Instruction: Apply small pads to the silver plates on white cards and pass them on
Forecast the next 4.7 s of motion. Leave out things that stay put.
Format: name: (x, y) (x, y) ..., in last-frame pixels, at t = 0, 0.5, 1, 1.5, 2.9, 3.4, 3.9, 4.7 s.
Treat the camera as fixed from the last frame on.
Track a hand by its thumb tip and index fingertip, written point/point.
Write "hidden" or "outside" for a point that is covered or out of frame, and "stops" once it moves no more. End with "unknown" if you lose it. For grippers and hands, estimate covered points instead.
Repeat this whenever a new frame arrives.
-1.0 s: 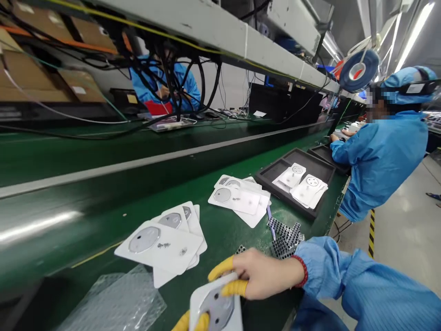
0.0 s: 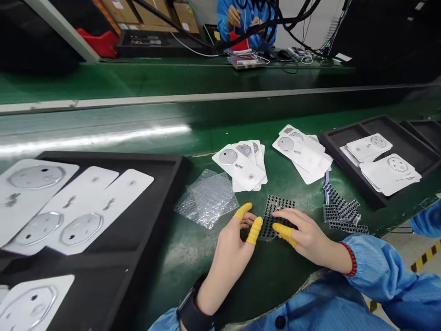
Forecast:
white card with silver plate: (238, 166) (238, 166) (238, 166) (238, 166) (274, 242) (272, 242) (273, 241) (237, 223)
clear sheet of small black pads: (277, 217) (273, 225) (274, 235) (277, 238) hidden hidden hidden (289, 225)
left hand: (257, 223)/(253, 212) (270, 229)/(257, 210) (268, 231)/(261, 209) (230, 156)/(221, 151) (268, 220)/(272, 215) (267, 223)/(267, 221) (272, 221)/(270, 213) (237, 203)/(234, 193)
right hand: (285, 231)/(278, 236) (276, 232)/(271, 235) (279, 231)/(272, 233) (281, 225)/(277, 227) (285, 231)/(273, 222) (285, 237)/(269, 226) (293, 232)/(273, 216) (294, 218)/(284, 212)

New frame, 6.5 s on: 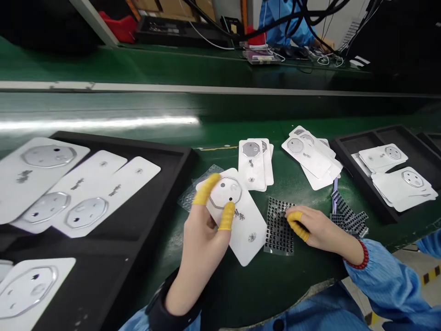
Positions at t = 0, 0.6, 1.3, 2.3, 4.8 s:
white card with silver plate: (236, 216) (286, 262) (290, 265) (294, 274) (376, 155)
clear sheet of small black pads: (280, 226) (283, 222) (286, 217) stops
left hand: (241, 204)/(216, 178) (286, 241)/(282, 239) (288, 248)/(280, 255) (288, 257)/(284, 260) unknown
right hand: (294, 225)/(288, 224) (296, 233)/(285, 233) (298, 246)/(283, 232) (301, 248)/(284, 237) (416, 129)/(407, 130)

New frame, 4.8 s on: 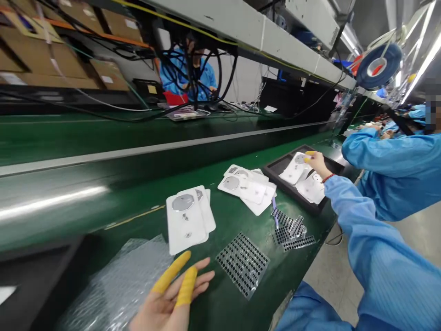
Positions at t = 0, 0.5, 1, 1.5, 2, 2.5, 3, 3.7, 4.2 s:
white card with silver plate: (186, 220) (186, 220) (186, 220) (186, 220) (186, 220) (186, 220) (185, 206) (46, 291) (217, 270)
clear sheet of small black pads: (243, 264) (238, 264) (240, 267) (230, 266) (234, 275) (230, 274) (186, 264) stops
right hand: (300, 149)/(299, 150) (247, 288)/(239, 278) (253, 283)/(241, 280) (238, 268)/(228, 276) (234, 274)/(232, 282) (241, 273)/(232, 282) (246, 248)/(245, 253) (232, 236)/(224, 236) (235, 241)/(231, 244)

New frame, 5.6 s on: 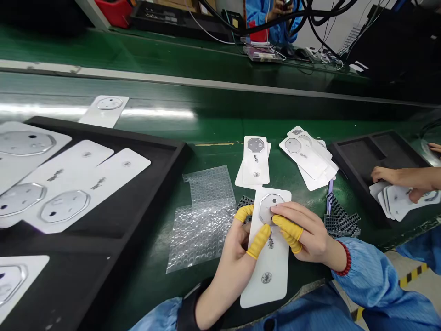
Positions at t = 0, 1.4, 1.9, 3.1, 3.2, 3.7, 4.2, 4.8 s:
white card with silver plate: (269, 246) (268, 255) (221, 224) (238, 249) (239, 251) (265, 266) (264, 272) (264, 264)
clear sheet of small black pads: (246, 203) (246, 203) (246, 203) (287, 217) (287, 217) (277, 226) stops
left hand: (274, 227)/(263, 211) (276, 229)/(263, 212) (225, 202)/(204, 193) unknown
right hand: (284, 234)/(272, 224) (288, 242)/(270, 234) (280, 229)/(269, 214) (286, 235)/(279, 230) (286, 237)/(281, 229) (295, 245)/(285, 244) (281, 238)/(273, 241) (280, 238)/(274, 241)

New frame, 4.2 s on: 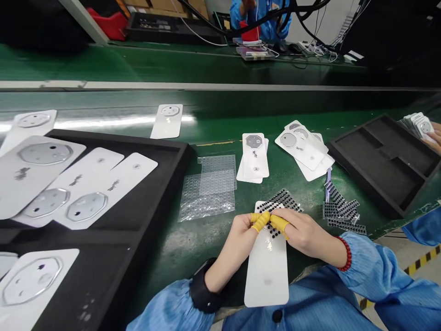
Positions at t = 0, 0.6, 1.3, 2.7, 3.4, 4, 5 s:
white card with silver plate: (267, 253) (268, 247) (265, 243) (277, 250) (274, 246) (273, 250) (272, 251)
clear sheet of small black pads: (279, 213) (277, 212) (279, 214) hidden hidden (279, 194) (279, 194)
left hand: (275, 220)/(271, 232) (274, 219)/(272, 230) (273, 222)/(273, 226) (278, 237)/(275, 216) (273, 236)/(271, 233) (269, 222)/(269, 220) (269, 228)/(273, 220)
right hand: (282, 224)/(275, 227) (281, 224)/(275, 227) (278, 219)/(275, 219) (280, 232)/(270, 223) (280, 228)/(267, 221) (279, 233)/(270, 227) (281, 238)/(267, 227)

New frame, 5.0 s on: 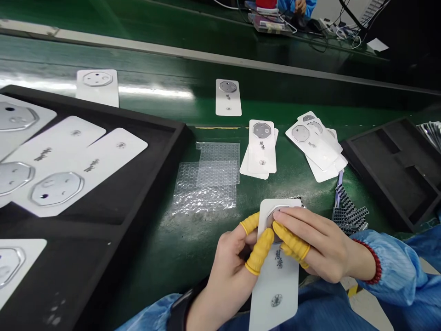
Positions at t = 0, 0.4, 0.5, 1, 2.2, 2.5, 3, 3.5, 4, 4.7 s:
white card with silver plate: (278, 262) (273, 263) (271, 264) (275, 266) (398, 164) (409, 166) stops
white card with silver plate: (228, 97) (228, 97) (228, 97) (228, 97) (228, 97) (227, 115) (226, 153) (224, 200) (255, 251) (259, 240)
clear sheet of small black pads: (298, 200) (298, 200) (298, 200) (298, 200) (298, 200) (300, 204) (305, 213) (311, 223) (271, 219) (273, 220)
left hand: (280, 240)/(284, 230) (279, 238)/(280, 230) (280, 239)/(278, 230) (279, 230)/(278, 226) (260, 155)/(252, 142) unknown
right hand: (295, 255)/(278, 238) (299, 257)/(275, 239) (297, 258)/(274, 240) (283, 217)/(278, 199) (409, 147)/(408, 147) unknown

